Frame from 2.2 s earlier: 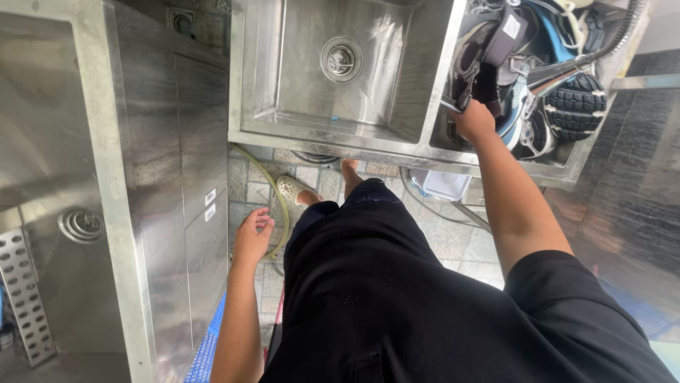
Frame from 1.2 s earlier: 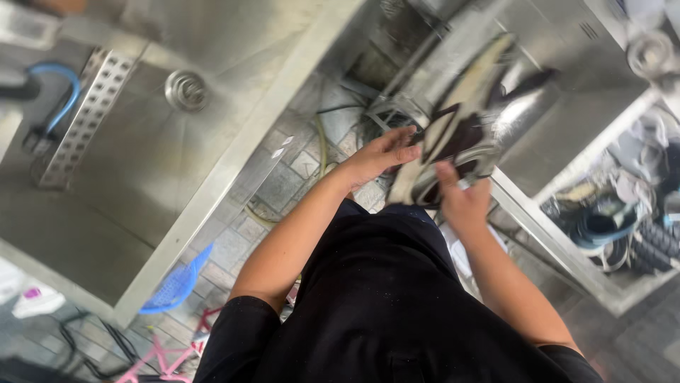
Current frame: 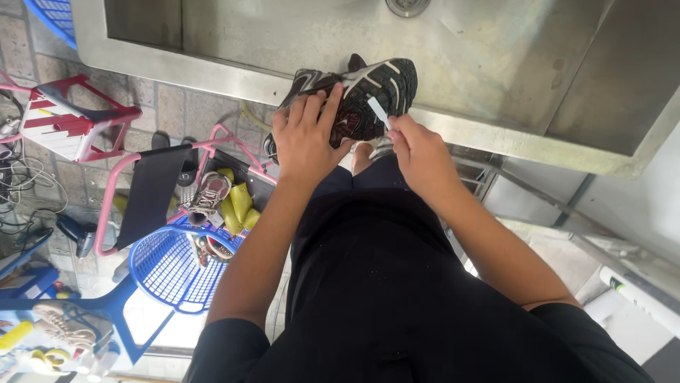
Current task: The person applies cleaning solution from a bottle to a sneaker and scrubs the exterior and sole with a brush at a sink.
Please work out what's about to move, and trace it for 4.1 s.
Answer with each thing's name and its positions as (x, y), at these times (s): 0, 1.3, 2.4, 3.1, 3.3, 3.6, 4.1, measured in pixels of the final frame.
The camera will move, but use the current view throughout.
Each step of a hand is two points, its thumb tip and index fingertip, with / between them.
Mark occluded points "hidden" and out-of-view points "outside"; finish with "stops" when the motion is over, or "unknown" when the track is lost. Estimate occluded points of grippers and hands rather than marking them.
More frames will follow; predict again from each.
maroon and silver sneaker: (345, 104) (351, 102) (343, 106) (339, 113) (334, 114) (338, 108) (343, 108)
white toothbrush: (386, 120) (399, 96) (400, 77) (407, 74) (406, 74) (409, 79) (413, 122)
right hand: (391, 130)/(392, 120) (403, 92)/(405, 99) (406, 80)/(406, 77) (407, 74)/(408, 71) (406, 77)/(408, 74) (410, 79)/(414, 79) (414, 125)/(415, 125)

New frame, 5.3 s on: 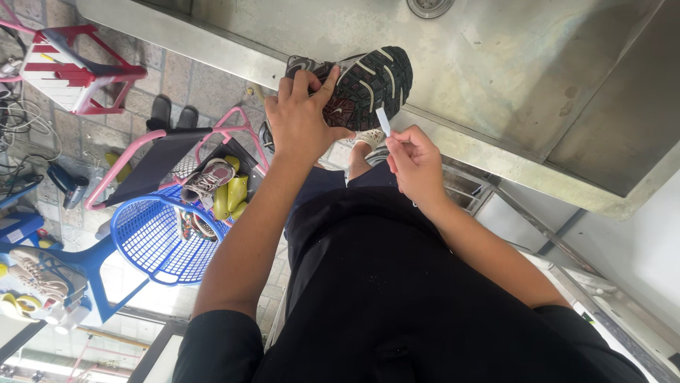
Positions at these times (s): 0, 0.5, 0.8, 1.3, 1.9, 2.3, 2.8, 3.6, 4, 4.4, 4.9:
maroon and silver sneaker: (342, 94) (346, 90) (343, 87) (343, 88) (347, 87) (350, 88) (352, 86) (352, 87) (347, 89) (344, 92) (340, 108)
white toothbrush: (389, 135) (380, 126) (376, 130) (384, 121) (410, 118) (407, 100) (407, 110) (388, 111) (388, 137) (392, 111) (355, 128)
left hand: (349, 139)/(335, 69) (350, 135)/(337, 64) (348, 136)/(331, 66) (347, 136)/(330, 68) (348, 138)/(334, 68) (350, 139)/(336, 70) (352, 138)/(335, 72) (351, 134)/(336, 67) (350, 134)/(332, 65) (328, 155)/(323, 68) (303, 166)/(288, 113)
right hand: (389, 135)/(389, 140) (377, 130)/(378, 137) (376, 130)/(376, 133) (386, 116)/(386, 123) (408, 120)/(409, 123) (407, 104)/(407, 109) (408, 112)/(408, 118) (390, 116)/(388, 121) (387, 141)/(386, 146) (392, 109)/(394, 113) (356, 135)/(356, 130)

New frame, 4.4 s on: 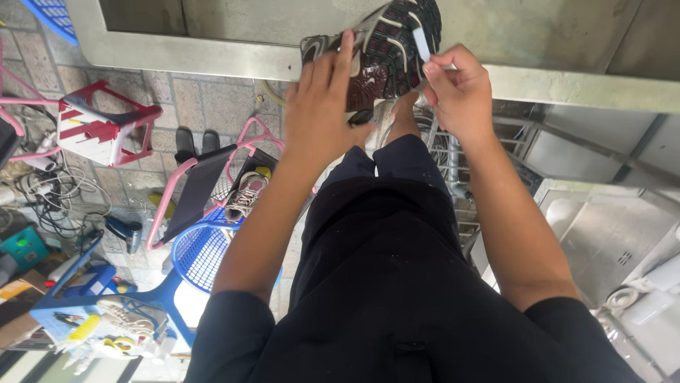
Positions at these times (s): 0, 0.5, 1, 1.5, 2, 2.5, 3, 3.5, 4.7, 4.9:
maroon and silver sneaker: (372, 59) (371, 77) (379, 78) (380, 77) (381, 73) (382, 72) (385, 71) stops
white toothbrush: (428, 64) (394, 94) (385, 104) (392, 108) (395, 98) (415, 103) (381, 160) (371, 146) (359, 99) (371, 135)
left hand: (368, 133)/(344, 38) (346, 153)/(319, 99) (355, 135)/(336, 97) (345, 108)/(348, 76) (341, 93)/(348, 68) (339, 84)/(348, 62) (343, 86)/(353, 61) (343, 84)/(355, 59) (338, 57)/(354, 70) (339, 56)/(353, 67)
right hand: (428, 61)/(431, 66) (398, 101)/(396, 95) (387, 108)/(390, 111) (377, 109)/(393, 110) (374, 107)/(389, 105) (392, 99)/(405, 97) (383, 168)/(380, 162) (376, 155)/(371, 152) (359, 106)/(360, 111) (368, 131)/(369, 133)

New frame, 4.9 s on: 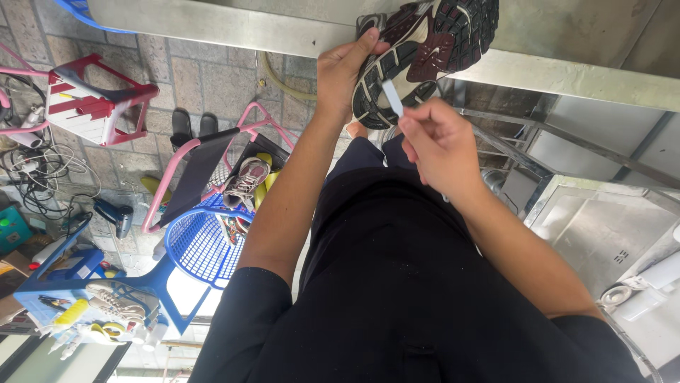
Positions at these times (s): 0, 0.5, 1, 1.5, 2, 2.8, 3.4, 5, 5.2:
maroon and silver sneaker: (423, 53) (424, 55) (421, 50) (424, 57) (452, 66) outside outside hidden hidden
white toothbrush: (404, 117) (418, 104) (396, 103) (429, 118) (494, 114) (498, 181) (501, 217) (510, 215) (510, 215)
maroon and silver sneaker: hidden hidden hidden hidden hidden hidden hidden (518, 321) (539, 342)
left hand: (372, 33)/(383, 47) (371, 31)/(384, 46) (375, 32)/(387, 46) (373, 33)/(385, 47) (409, 81)/(400, 64) (638, 172)/(649, 172) (657, 317)/(666, 317) unknown
right hand: (402, 113)/(402, 115) (422, 105)/(425, 108) (382, 109)/(396, 114) (425, 117)/(433, 117) (498, 121)/(501, 117) (543, 251)/(546, 249) (572, 270)/(574, 259) (504, 326)/(530, 327) (518, 351)/(550, 358)

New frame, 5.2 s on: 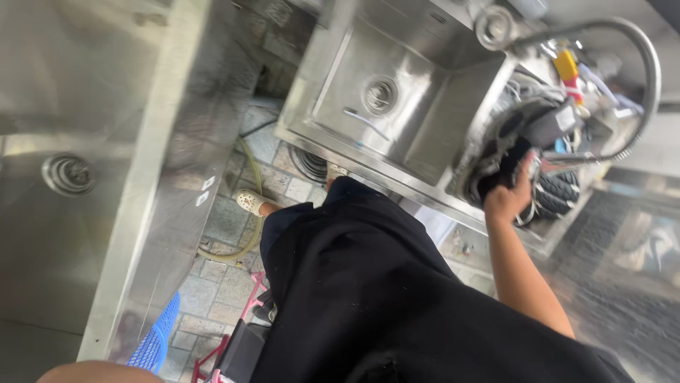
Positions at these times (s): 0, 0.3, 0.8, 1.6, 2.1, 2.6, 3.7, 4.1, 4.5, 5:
maroon and silver sneaker: (515, 149) (442, 124) outside outside (59, 177) (101, 187) (115, 211) (115, 211) (115, 211) hidden
white plastic bottle: outside outside outside outside hidden hidden hidden outside (439, 50) (378, 152)
white pump cap with tube: hidden hidden hidden hidden hidden hidden hidden hidden outside (364, 110)
right hand: (505, 187)/(528, 154) (447, 167)/(460, 130) (50, 144)/outside outside (46, 203)/(39, 184) (298, 185)/(299, 174) (467, 49)/(493, 28) outside (432, 75)/(424, 59) (363, 175)/(363, 162)

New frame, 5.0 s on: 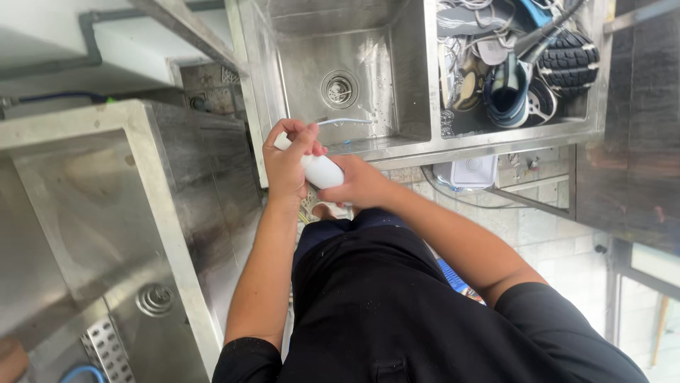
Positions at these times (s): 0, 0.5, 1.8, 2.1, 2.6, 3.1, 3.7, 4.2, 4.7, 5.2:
white plastic bottle: (321, 170) (351, 153) (434, 82) (448, 76) (517, 70) (474, 103) (466, 109) (463, 107) (458, 114) (488, 97)
white pump cap with tube: (287, 145) (314, 120) (387, 89) (368, 68) (286, 14) outside outside outside outside outside
left hand: (313, 129)/(306, 131) (332, 101)/(327, 105) (359, 56)/(367, 86) (324, 31)/(339, 48) (256, 19)/(267, 12) outside outside outside (345, 95)/(315, 91) (324, 175)/(302, 173)
right hand: (323, 196)/(322, 181) (349, 156)/(343, 148) (392, 132)/(399, 100) (413, 121)/(413, 94) (481, 110)/(477, 83) (464, 119)/(457, 114) (463, 120)/(459, 119) (463, 117)/(458, 117) (459, 122)/(451, 119) (462, 123)/(455, 100)

